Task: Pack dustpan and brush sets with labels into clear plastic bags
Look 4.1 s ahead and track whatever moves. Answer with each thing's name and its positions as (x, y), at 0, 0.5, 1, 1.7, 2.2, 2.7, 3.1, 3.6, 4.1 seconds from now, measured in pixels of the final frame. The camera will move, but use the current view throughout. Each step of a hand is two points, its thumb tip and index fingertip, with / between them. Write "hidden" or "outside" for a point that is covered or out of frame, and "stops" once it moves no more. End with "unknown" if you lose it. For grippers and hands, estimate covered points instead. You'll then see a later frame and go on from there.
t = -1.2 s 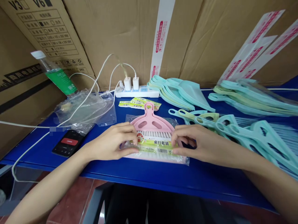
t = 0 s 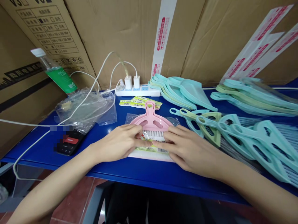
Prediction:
left hand: (136, 141)/(150, 146) (131, 140)/(142, 147) (135, 146)/(143, 147) (133, 142)/(141, 147) (127, 139)/(139, 147) (123, 138)/(134, 146) (120, 137)/(130, 147) (132, 142)/(125, 149) (137, 146)/(140, 147)
right hand: (167, 146)/(153, 146) (165, 144)/(155, 146) (169, 143)/(159, 149) (168, 146)/(156, 149) (172, 145)/(159, 148) (174, 144)/(163, 151) (177, 143)/(166, 151) stops

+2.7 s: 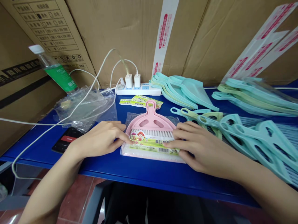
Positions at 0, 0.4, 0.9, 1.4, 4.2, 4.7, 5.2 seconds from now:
left hand: (124, 137)/(135, 146) (121, 136)/(131, 146) (133, 141)/(126, 148) (138, 145)/(141, 146) (126, 143)/(143, 146) stops

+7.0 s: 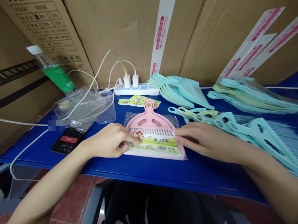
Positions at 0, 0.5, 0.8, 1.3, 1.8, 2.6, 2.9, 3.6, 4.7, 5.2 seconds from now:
right hand: (171, 136)/(185, 147) (175, 136)/(188, 145) (175, 136)/(191, 145) (175, 132)/(194, 142) (174, 136)/(186, 150) (175, 135)/(191, 148) (175, 137)/(183, 148) (174, 132)/(191, 141) (174, 142)/(187, 153) (172, 137)/(187, 149)

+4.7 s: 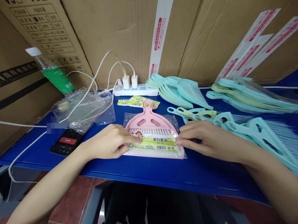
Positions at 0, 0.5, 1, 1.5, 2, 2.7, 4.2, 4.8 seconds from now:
left hand: (128, 141)/(141, 143) (128, 141)/(141, 144) (127, 142)/(141, 145) (127, 141)/(141, 144) (126, 141)/(141, 144) (128, 142)/(142, 145) (135, 138)/(136, 141) (140, 150)/(138, 147)
right hand: (173, 142)/(186, 153) (171, 137)/(186, 149) (167, 139)/(191, 146) (168, 138)/(190, 145) (168, 137)/(189, 145) (170, 136)/(190, 148) (171, 134)/(192, 143) (171, 137)/(182, 147)

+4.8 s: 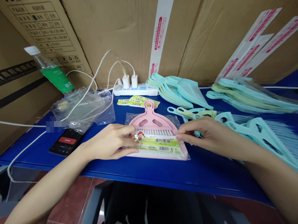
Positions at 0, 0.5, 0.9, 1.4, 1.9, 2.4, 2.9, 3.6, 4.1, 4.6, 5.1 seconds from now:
left hand: (140, 150)/(138, 147) (138, 147)/(126, 147) (128, 140)/(124, 144) (127, 140)/(123, 140) (126, 140)/(121, 139) stops
right hand: (171, 137)/(183, 147) (171, 141)/(162, 138) (172, 141)/(162, 138) (171, 141)/(161, 137) (172, 140)/(161, 138) (173, 140)/(161, 138) (173, 139)/(163, 140) (172, 140)/(160, 132) stops

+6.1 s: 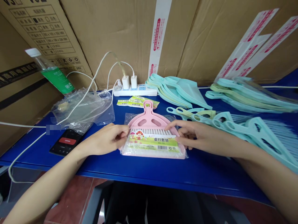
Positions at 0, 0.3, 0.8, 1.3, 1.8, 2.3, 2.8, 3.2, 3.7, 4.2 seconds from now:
left hand: (127, 138)/(120, 141) (129, 138)/(120, 141) (128, 136)/(122, 140) (125, 131)/(119, 136) (138, 136)/(124, 139) (136, 136)/(130, 141) (135, 131)/(127, 139) (130, 126)/(125, 132) (134, 129)/(126, 136) (128, 125)/(126, 131)
right hand: (171, 139)/(162, 133) (171, 137)/(161, 132) (173, 136)/(162, 131) (174, 128)/(165, 131) (171, 141)/(180, 147) (168, 137)/(191, 143) (176, 119)/(184, 133) (174, 125)/(197, 135) (172, 123)/(183, 133) (177, 122)/(182, 129)

